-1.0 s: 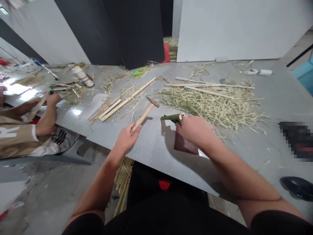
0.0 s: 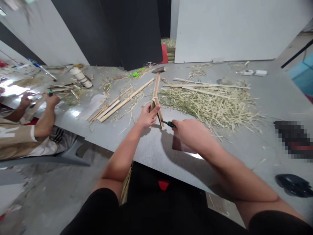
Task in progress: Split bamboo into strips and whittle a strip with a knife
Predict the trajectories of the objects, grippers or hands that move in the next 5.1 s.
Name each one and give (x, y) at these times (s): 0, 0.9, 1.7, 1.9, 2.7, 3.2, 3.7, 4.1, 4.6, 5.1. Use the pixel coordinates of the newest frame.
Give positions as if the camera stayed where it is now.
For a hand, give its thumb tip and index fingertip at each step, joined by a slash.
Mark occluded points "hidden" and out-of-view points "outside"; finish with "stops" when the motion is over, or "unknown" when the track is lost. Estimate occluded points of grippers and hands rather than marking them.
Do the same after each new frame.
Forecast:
wooden-handled hammer: (156, 88) (143, 92) (142, 124) (144, 126) (151, 133) (142, 124) (160, 101) (164, 105) (180, 117) (179, 120)
short green bamboo piece: (158, 113) (151, 112) (161, 113) (163, 110) (160, 112) (159, 112) (158, 117) (156, 117) (163, 116) (162, 117)
black and green utility knife: (171, 124) (165, 124) (173, 125) (174, 124) (171, 125) (170, 126) (170, 127) (170, 128) (171, 129) (171, 131)
left hand: (160, 105)/(159, 109) (147, 101)/(151, 107) (138, 131)/(140, 134) (139, 135)/(138, 140) (143, 137)/(141, 138) (143, 132)/(141, 136) (160, 113)/(154, 108) (158, 113)/(154, 113) (163, 124)/(160, 119) (159, 127)/(159, 120)
right hand: (176, 131)/(177, 128) (175, 135)/(170, 128) (179, 131)/(179, 126) (179, 130)/(179, 126) (176, 132)/(177, 129) (175, 132)/(176, 128) (175, 131)/(177, 130) (173, 132)/(176, 131) (176, 132)/(178, 133) (177, 134)/(178, 134)

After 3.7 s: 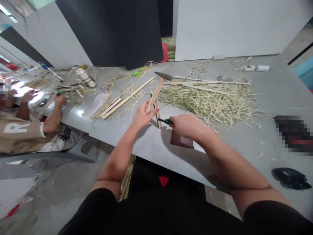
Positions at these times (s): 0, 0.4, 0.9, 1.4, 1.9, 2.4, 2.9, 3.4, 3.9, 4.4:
wooden-handled hammer: (155, 95) (158, 98) (173, 109) (173, 112) (121, 106) (128, 122) (122, 126) stops
short green bamboo piece: (157, 112) (155, 113) (161, 111) (161, 113) (171, 106) (155, 116) (154, 100) (149, 114) (152, 119) (152, 119)
black and green utility knife: (168, 122) (168, 123) (169, 124) (169, 125) (178, 116) (165, 125) (157, 114) (152, 122) (156, 128) (162, 127)
left hand: (158, 108)/(153, 104) (157, 109)/(152, 108) (161, 119)/(159, 115) (158, 122)/(158, 115) (130, 118)/(127, 120) (128, 126)/(123, 128) (121, 119)/(127, 114) (138, 123)/(134, 120) (142, 131)/(129, 134) (143, 130)/(134, 133)
right hand: (172, 125)/(175, 125) (171, 126)/(173, 126) (173, 126)/(176, 128) (174, 128)/(175, 129) (181, 120)/(185, 121) (168, 127)/(169, 127) (162, 121)/(158, 112) (157, 128)/(154, 119) (162, 131)/(157, 125) (168, 129)/(166, 128)

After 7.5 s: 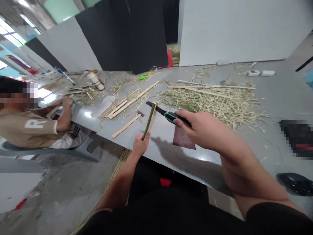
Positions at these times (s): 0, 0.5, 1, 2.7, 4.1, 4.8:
wooden-handled hammer: (127, 125) (127, 125) (127, 125) (127, 125) (124, 117) (135, 112)
short green bamboo piece: (150, 121) (151, 121) (149, 122) (157, 120) (160, 114) (152, 115)
black and green utility knife: (170, 116) (174, 111) (172, 113) (166, 121) (165, 120) (161, 122)
left hand: (149, 132)/(145, 144) (150, 133)/(145, 144) (149, 132)/(144, 143) (160, 133)/(152, 138) (121, 127)/(118, 128) (129, 124)/(130, 129)
right hand: (177, 120)/(177, 120) (181, 116)/(179, 116) (180, 118)/(179, 118) (171, 126)/(173, 126) (168, 123)/(171, 123) (164, 124)/(166, 124)

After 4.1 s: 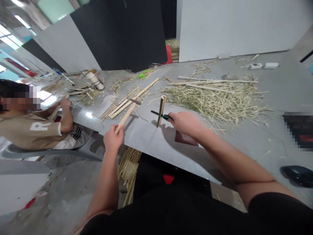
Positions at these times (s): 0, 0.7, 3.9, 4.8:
wooden-handled hammer: (126, 116) (136, 110) (138, 113) hidden
short green bamboo piece: (161, 111) (153, 113) (155, 117) (146, 107)
left hand: (123, 125)/(119, 127) (131, 122)/(131, 127) (130, 125)/(125, 134) unknown

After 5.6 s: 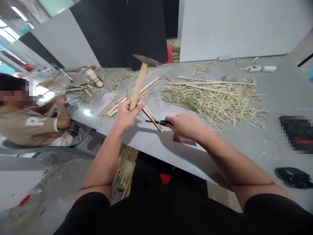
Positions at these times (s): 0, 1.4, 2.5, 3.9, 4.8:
wooden-handled hammer: (138, 87) (135, 103) (148, 114) (135, 102) (132, 108)
short green bamboo piece: (151, 117) (162, 116) (166, 119) (162, 117) (158, 119)
black and green utility knife: (164, 123) (168, 121) (171, 124) (168, 125) (167, 127)
left hand: (144, 104)/(141, 103) (130, 119)/(125, 123) (140, 125)/(134, 132) (131, 118)/(122, 127) (128, 120)/(121, 128)
right hand: (168, 125)/(170, 124) (172, 124)/(174, 124) (179, 132)/(172, 117) (179, 133)/(171, 122) (177, 135)/(170, 126)

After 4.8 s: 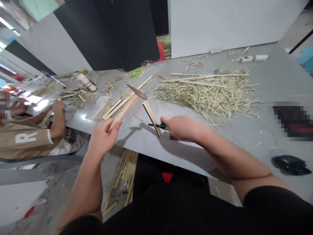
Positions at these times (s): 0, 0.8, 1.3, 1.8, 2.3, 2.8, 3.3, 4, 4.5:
wooden-handled hammer: (125, 110) (124, 118) (125, 115) (138, 114) (130, 117) (140, 116) (145, 122) (136, 110) (131, 107)
short green bamboo piece: (153, 119) (149, 116) (145, 107) (151, 111) (149, 109) (154, 114) (157, 113) (158, 115) (156, 113)
black and green utility knife: (163, 126) (163, 119) (161, 113) (161, 116) (163, 114) (163, 120) stops
left hand: (121, 122)/(115, 131) (124, 125)/(123, 131) (126, 122)/(126, 129) (136, 124)/(134, 131) (131, 123)/(129, 130) (138, 124)/(138, 130) (142, 129)/(141, 133) (131, 124)/(127, 126) (125, 122)/(120, 126)
right hand: (173, 133)/(166, 125) (167, 122)/(171, 120) (165, 117)/(169, 115) (167, 124)/(170, 119) (166, 118)/(169, 116) (172, 131)/(170, 121) (172, 128)/(172, 123) (174, 129)/(173, 124) (170, 125)/(172, 123)

